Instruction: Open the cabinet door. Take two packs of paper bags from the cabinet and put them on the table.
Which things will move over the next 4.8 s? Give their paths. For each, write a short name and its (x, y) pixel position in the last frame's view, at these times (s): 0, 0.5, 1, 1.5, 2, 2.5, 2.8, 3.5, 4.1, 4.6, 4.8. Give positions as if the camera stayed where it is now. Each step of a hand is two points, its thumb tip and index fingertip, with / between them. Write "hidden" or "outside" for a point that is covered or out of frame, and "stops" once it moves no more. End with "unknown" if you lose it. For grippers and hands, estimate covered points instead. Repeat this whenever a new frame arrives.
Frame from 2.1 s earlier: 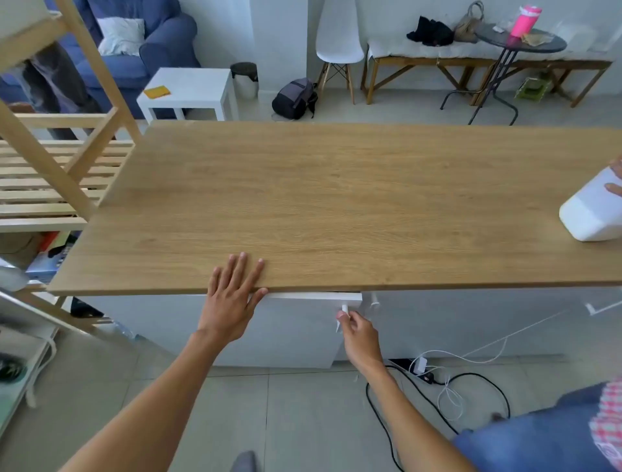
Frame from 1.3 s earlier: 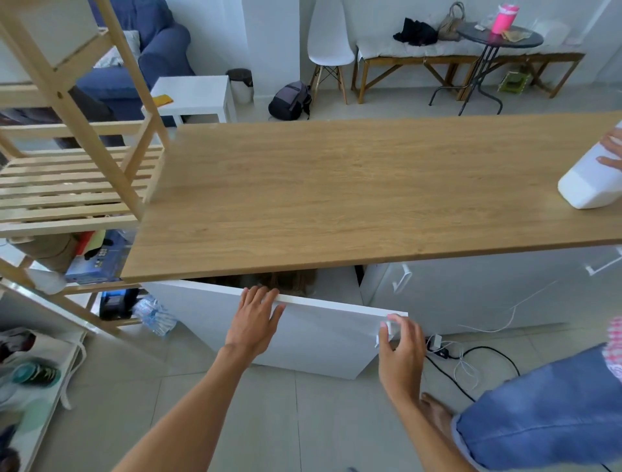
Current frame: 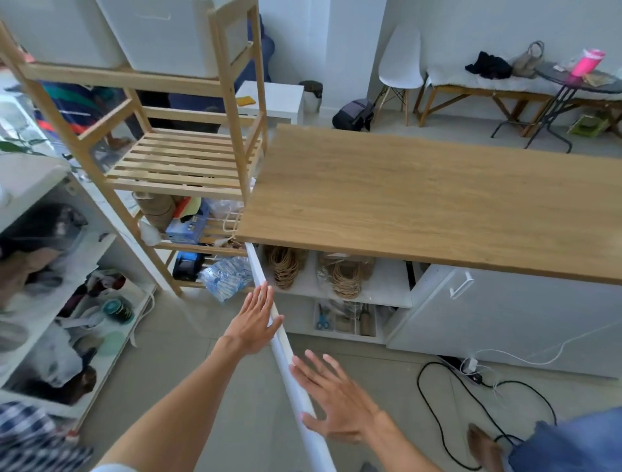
white cabinet door: (285, 360) (239, 359) (217, 322) stops
plastic pack of large paper bags: (345, 274) (345, 274) (345, 274) (345, 274) (345, 274) (345, 274) (347, 265) (347, 296) (350, 319) (361, 314) (373, 289)
left hand: (280, 312)/(267, 283) (267, 314)/(252, 286) (297, 292)/(286, 282) (323, 283)/(309, 276) (328, 273)/(316, 273) (318, 257)/(318, 266) (327, 255)/(322, 262) (323, 297)/(322, 303) (334, 313)/(329, 327) (336, 296)/(329, 305) (343, 282)/(337, 298)
right hand: (300, 410)/(292, 361) (306, 338)/(313, 309) (368, 291)/(376, 282) (398, 279)/(400, 278) (386, 267)/(389, 268) (375, 257)/(373, 268) (368, 258)/(366, 270) (358, 287)/(359, 294) (368, 307)/(371, 321) (391, 313)/(389, 319) (405, 282)/(401, 290)

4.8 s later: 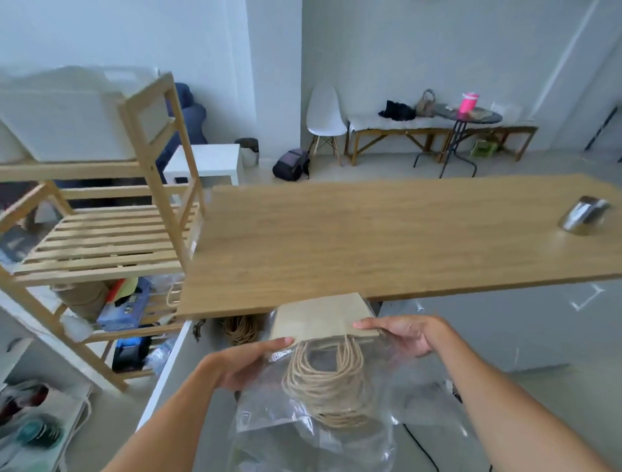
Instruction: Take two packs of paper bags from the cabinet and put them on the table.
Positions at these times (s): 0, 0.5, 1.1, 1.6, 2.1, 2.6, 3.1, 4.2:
plastic pack of large paper bags: (326, 350) (336, 246) (341, 236) (340, 238) (347, 237) stops
plastic pack of small paper bags: (243, 328) (243, 328) (243, 328) (243, 328) (243, 328) (243, 328) (243, 328) (259, 362)
left hand: (295, 349)/(295, 364) (322, 239)/(316, 253) (334, 226)/(325, 236) (315, 237)/(310, 246) (266, 309)/(267, 317) (226, 339)/(230, 343) (218, 318)/(224, 324) (248, 371)/(242, 364)
right hand: (356, 334)/(356, 340) (365, 234)/(361, 244) (359, 223)/(360, 226) (371, 225)/(376, 233) (370, 290)/(367, 286) (295, 333)/(295, 341) (272, 307)/(274, 323) (266, 367)/(268, 375)

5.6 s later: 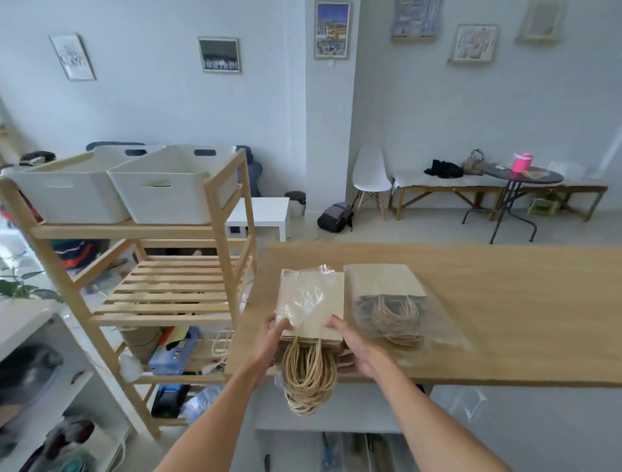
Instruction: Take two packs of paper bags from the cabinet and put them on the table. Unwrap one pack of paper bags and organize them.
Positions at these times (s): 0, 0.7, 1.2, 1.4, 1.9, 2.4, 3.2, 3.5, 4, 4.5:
plastic pack of small paper bags: (311, 326) (306, 277) (308, 278) (307, 277) (304, 276) (298, 271) (298, 241) (299, 237) (303, 250) (303, 250)
stack of small brown paper bags: hidden hidden hidden hidden hidden hidden (306, 278) (308, 283) (304, 288) (295, 305)
left hand: (294, 327)/(287, 322) (289, 287)/(290, 294) (292, 270)/(290, 284) (293, 271)/(292, 281) (292, 270)/(287, 283) (288, 272)/(289, 285) (277, 254)/(283, 262) (280, 298)/(281, 261) (283, 299)/(289, 273) (284, 323)/(282, 304)
right hand: (320, 322)/(323, 330) (311, 275)/(312, 286) (317, 269)/(321, 278) (312, 271)/(320, 280) (309, 265)/(313, 277) (294, 267)/(303, 286) (307, 270)/(309, 285) (310, 276)/(308, 290) (313, 265)/(303, 285) (329, 277)/(319, 298)

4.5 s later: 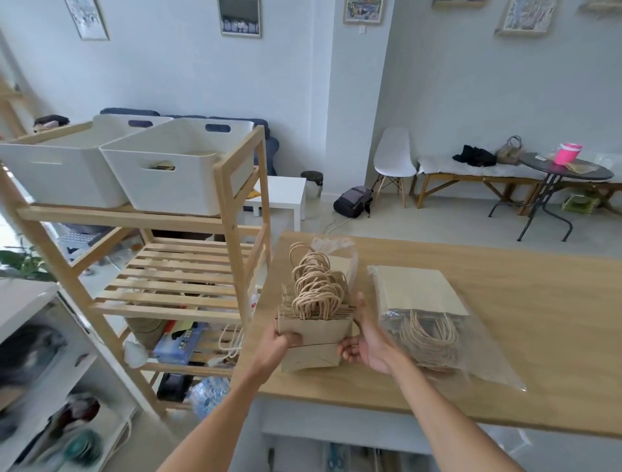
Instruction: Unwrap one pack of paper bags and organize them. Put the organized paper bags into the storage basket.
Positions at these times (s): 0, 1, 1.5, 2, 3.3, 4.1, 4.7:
stack of small brown paper bags: (315, 321) (316, 331) (314, 329) (315, 328) (325, 315) (287, 191) (192, 81)
left hand: (302, 344)/(299, 318) (312, 341)/(280, 320) (311, 337)/(284, 317) (309, 336)/(289, 318) (311, 317)/(304, 309) (274, 189)/(251, 182) (179, 83)/(177, 81)
right hand: (359, 294)/(342, 311) (366, 317)/(343, 308) (369, 324)/(339, 316) (360, 333)/(341, 325) (338, 317)/(342, 310) (287, 207)/(286, 200) (201, 103)/(210, 89)

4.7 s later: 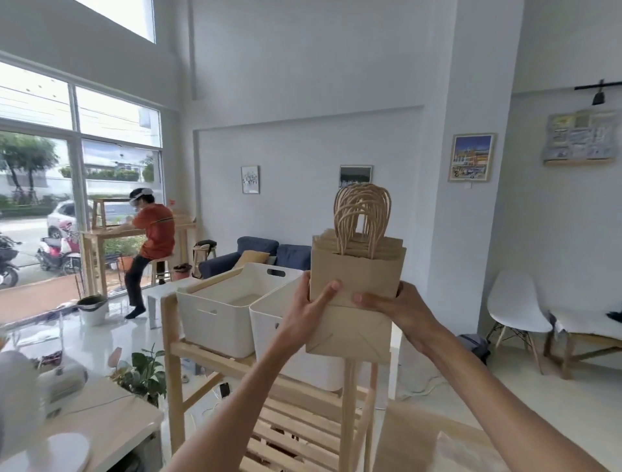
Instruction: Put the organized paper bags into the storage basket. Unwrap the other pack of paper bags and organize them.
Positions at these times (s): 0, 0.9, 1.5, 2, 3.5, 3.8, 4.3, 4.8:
stack of small brown paper bags: (355, 287) (305, 277) (312, 316) (315, 316) (304, 287) stops
left hand: (339, 282)/(332, 273) (286, 321)/(282, 326) (285, 320)/(281, 321) (285, 321)/(280, 320) (336, 330)/(325, 313) (443, 400)/(426, 374) outside outside
right hand: (354, 299)/(359, 280) (314, 293)/(320, 277) (324, 323)/(323, 282) (338, 306)/(339, 302) (382, 321)/(389, 305) (482, 378)/(482, 359) outside outside

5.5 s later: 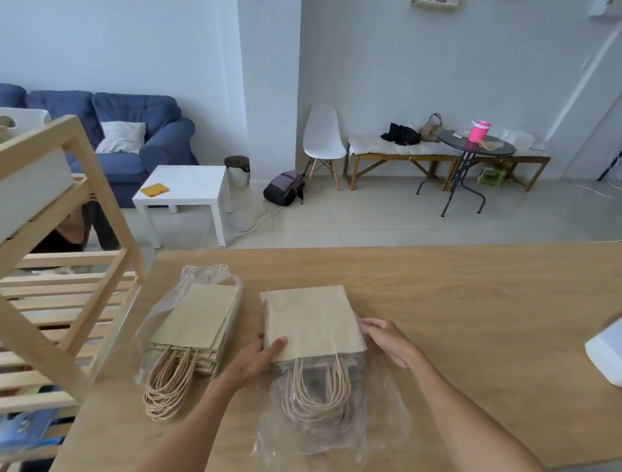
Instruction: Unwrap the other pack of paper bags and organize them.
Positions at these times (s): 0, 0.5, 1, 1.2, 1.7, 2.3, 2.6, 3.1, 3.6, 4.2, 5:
plastic pack of large paper bags: (315, 355) (311, 359) (310, 356) (309, 358) (306, 360) (308, 358) (302, 358) (300, 364) (278, 362) (292, 363) (298, 363)
stack of large brown paper bags: hidden hidden hidden hidden hidden hidden hidden (307, 334) (338, 350) (376, 338) (389, 271)
left hand: (286, 336)/(271, 337) (287, 329)/(276, 335) (283, 325)/(273, 332) (282, 326)/(276, 333) (278, 327)/(276, 331) (278, 321)/(272, 326) (270, 321)/(266, 322) (268, 310)/(268, 312) (260, 316)/(257, 311) (269, 330)/(253, 317) (270, 346)/(249, 315)
right hand: (355, 326)/(355, 326) (332, 326)/(335, 334) (335, 311)/(339, 327) (330, 311)/(344, 324) (312, 314)/(319, 323) (310, 312)/(347, 310) (313, 316)/(318, 328) (317, 321)/(320, 328) (346, 336)/(347, 340) (382, 331)/(390, 334) (402, 258)/(401, 266)

